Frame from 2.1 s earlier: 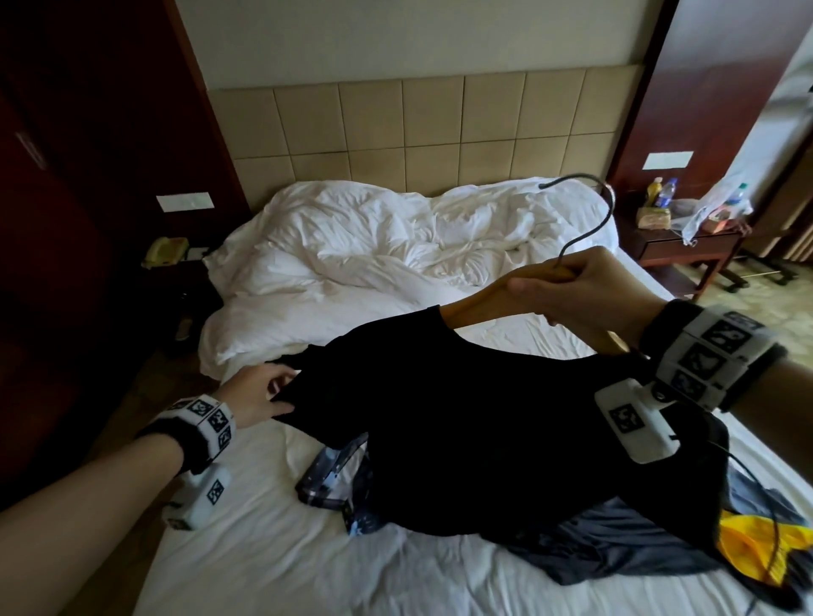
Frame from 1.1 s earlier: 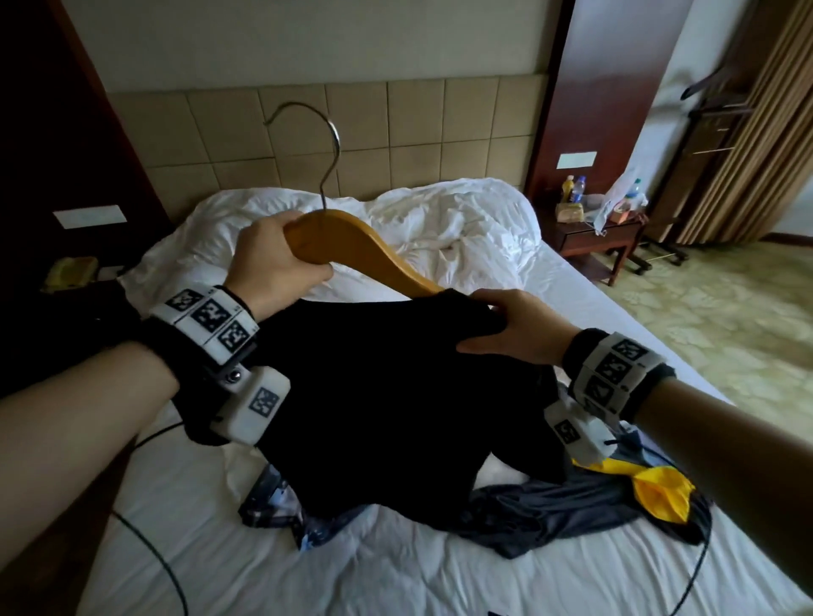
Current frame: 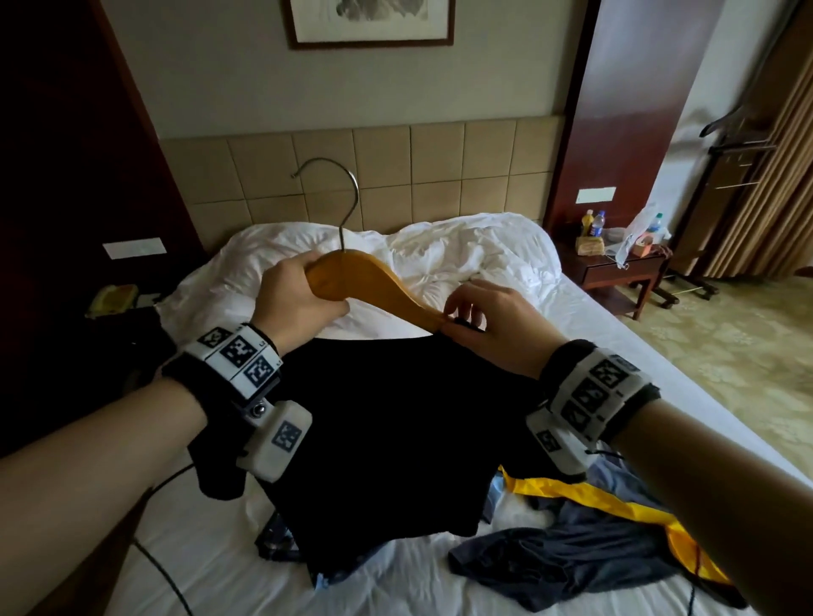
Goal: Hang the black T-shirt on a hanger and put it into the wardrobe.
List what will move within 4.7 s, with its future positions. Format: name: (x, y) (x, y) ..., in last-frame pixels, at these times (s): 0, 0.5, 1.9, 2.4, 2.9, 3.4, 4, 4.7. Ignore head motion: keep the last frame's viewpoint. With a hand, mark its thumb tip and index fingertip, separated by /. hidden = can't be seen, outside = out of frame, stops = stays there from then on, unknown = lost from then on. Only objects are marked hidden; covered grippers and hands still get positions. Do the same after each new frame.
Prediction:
black T-shirt: (381, 438) (359, 465) hidden hidden hidden hidden hidden hidden
wooden hanger: (353, 276) (273, 319) hidden hidden hidden hidden hidden hidden
left hand: (346, 303)/(337, 270) (263, 353)/(257, 328) unknown
right hand: (445, 328)/(446, 318) (410, 401)/(420, 386) unknown

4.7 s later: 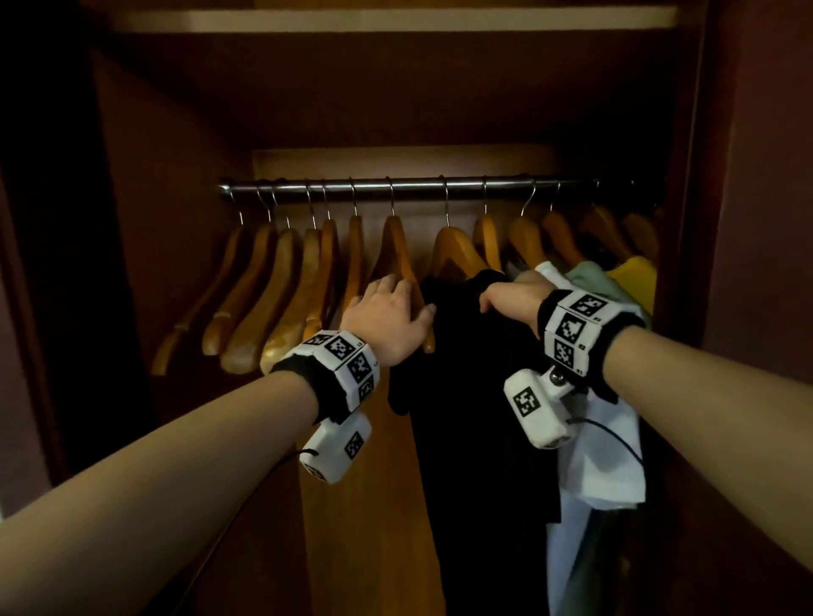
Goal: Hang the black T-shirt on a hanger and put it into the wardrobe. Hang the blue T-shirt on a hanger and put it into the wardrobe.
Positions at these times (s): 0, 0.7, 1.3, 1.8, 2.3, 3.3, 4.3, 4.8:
black T-shirt: (480, 438) (445, 467) (445, 467) (445, 467) (445, 467) hidden hidden hidden
wooden hanger: (395, 254) (380, 245) (410, 237) (492, 259) outside hidden hidden hidden
left hand: (432, 303)/(409, 276) (347, 320)/(332, 277) (363, 341)/(351, 292) (480, 360)/(456, 299) outside unknown
right hand: (481, 305)/(499, 294) (384, 313)/(405, 318) (421, 305)/(433, 326) (571, 399)/(602, 425) unknown

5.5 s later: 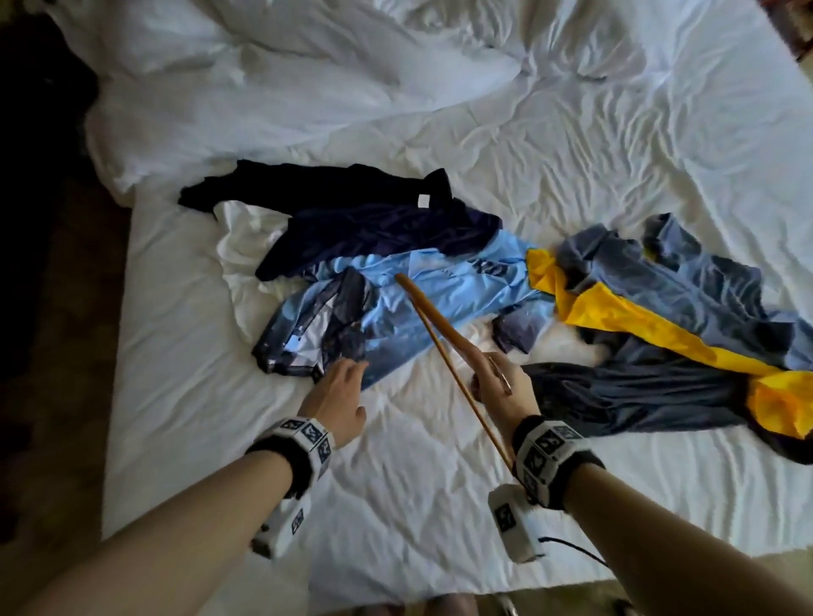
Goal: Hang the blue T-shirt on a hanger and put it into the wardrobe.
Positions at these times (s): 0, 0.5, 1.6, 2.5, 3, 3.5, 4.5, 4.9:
wooden hanger: (473, 362) (460, 353) (485, 357) (394, 263) hidden hidden hidden hidden
blue printed T-shirt: (400, 305) (409, 306) (365, 362) (370, 413) (398, 309) (393, 302) (221, 308) (230, 315)
left hand: (364, 397)/(362, 353) (382, 370)/(377, 350) (426, 348)/(422, 342) (385, 293)/(396, 286) unknown
right hand: (470, 345)/(469, 370) (462, 343)/(459, 359) (480, 361)/(480, 363) (406, 308)/(405, 268) unknown

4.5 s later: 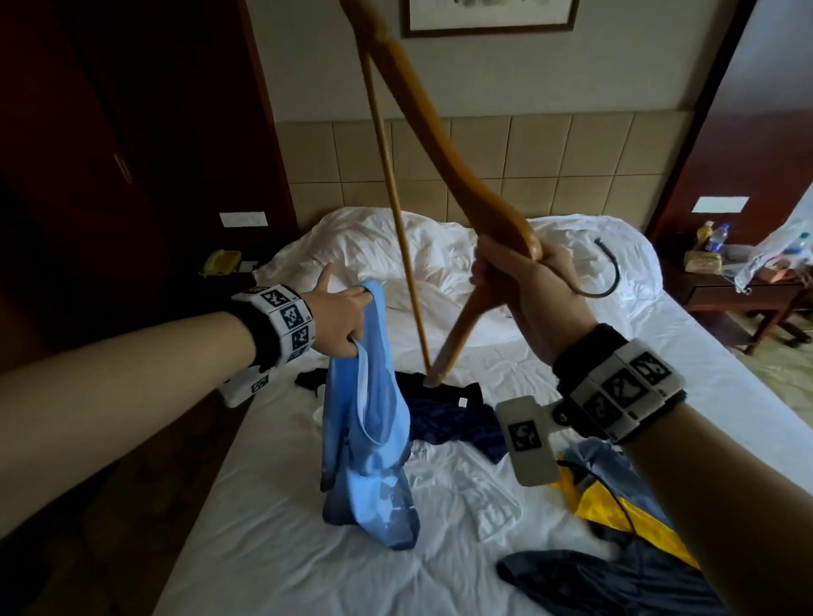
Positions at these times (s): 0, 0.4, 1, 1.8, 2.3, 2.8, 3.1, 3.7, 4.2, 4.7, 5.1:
wooden hanger: (489, 229) (422, 302) (434, 354) (440, 314) (451, 289) (465, 259) (462, 256) (425, 285) (416, 266) (401, 257) (334, 215)
blue printed T-shirt: (368, 419) (369, 424) (400, 442) (413, 448) (432, 459) (451, 439) (443, 422) (430, 442) (430, 441) (417, 418) (381, 383)
left hand: (354, 349)/(328, 348) (345, 331)/(315, 331) (299, 342)/(260, 338) (378, 320)/(387, 305) (357, 352)/(355, 325) (304, 398)/(293, 378) (296, 443)/(287, 426) (384, 321)/(378, 262) (422, 268)/(437, 223) (388, 268)/(383, 234) (336, 237)/(331, 207)
right hand: (477, 247)/(476, 256) (412, 313)/(417, 334) (443, 334)/(434, 363) (411, 281)/(424, 318) (432, 247)/(448, 287) (441, 225)/(454, 252) (443, 220)/(452, 251) (405, 252)/(422, 282) (393, 215)/(406, 260) (442, 324)/(451, 312) (492, 364)/(516, 364)

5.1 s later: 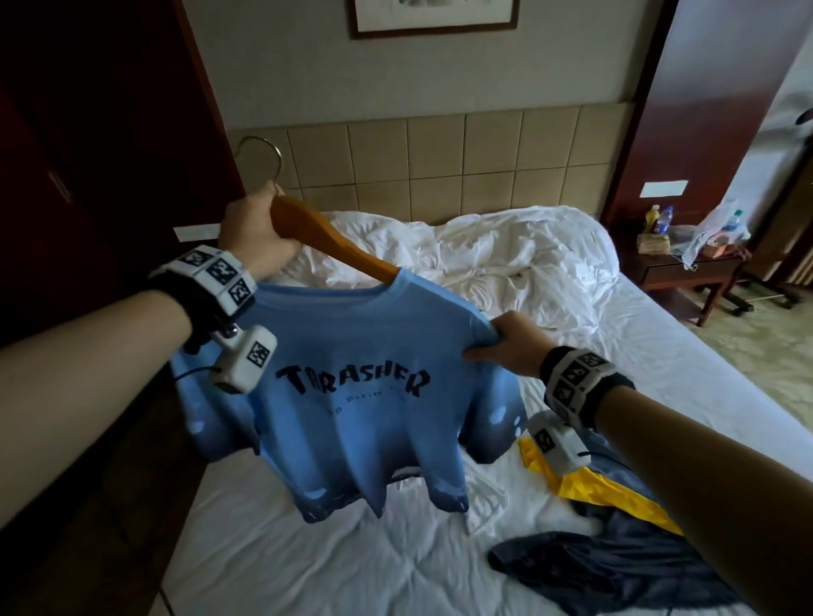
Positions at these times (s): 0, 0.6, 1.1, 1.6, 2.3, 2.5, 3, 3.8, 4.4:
wooden hanger: (292, 220) (234, 195) (255, 202) (295, 223) (280, 224) (300, 226) (296, 227) hidden hidden
blue printed T-shirt: (356, 387) (316, 387) (336, 398) (352, 400) (358, 406) (352, 420) (354, 440) outside hidden
left hand: (296, 242)/(288, 212) (248, 222)/(231, 187) (274, 230)/(258, 191) (301, 244)/(290, 220) (197, 336)/(191, 333) (195, 347)/(199, 335) (191, 348)/(175, 356) unknown
right hand: (466, 358)/(489, 355) (489, 441)/(499, 432) (437, 350)/(437, 300) (398, 293)/(407, 289) (410, 294)/(405, 289) (408, 299)/(424, 296) (409, 304)/(422, 300) outside unknown

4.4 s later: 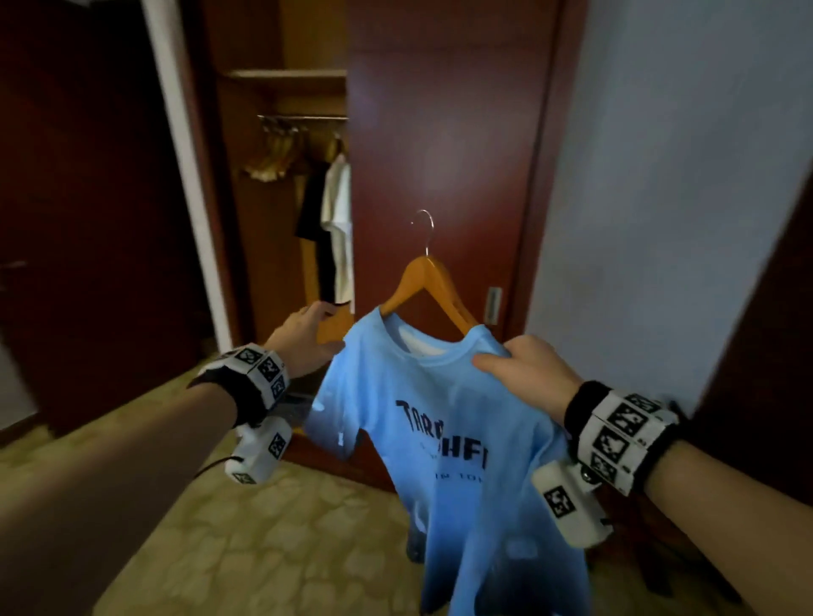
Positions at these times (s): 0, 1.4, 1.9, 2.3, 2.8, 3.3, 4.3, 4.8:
wooden hanger: (427, 277) (277, 182) (307, 158) (315, 129) (318, 140) (316, 141) (316, 141) hidden
blue printed T-shirt: (457, 457) (289, 269) (319, 239) (329, 209) (329, 215) (328, 224) stops
wooden hanger: hidden (298, 151) (298, 151) (298, 151) (298, 151) (298, 147) (295, 144) (349, 200)
left hand: (338, 344)/(328, 311) (226, 217)/(221, 201) (260, 194)/(257, 180) (276, 163)/(273, 153) (283, 157)/(286, 151) (284, 164)/(286, 154) (301, 163)/(297, 144) (344, 209)/(344, 205)
right hand: (467, 357)/(491, 379) (282, 201)/(290, 204) (302, 174)/(319, 171) (310, 142)/(324, 143) (307, 153)/(318, 153) (288, 166)/(296, 169) (296, 182)/(296, 187) (331, 248)/(335, 252)

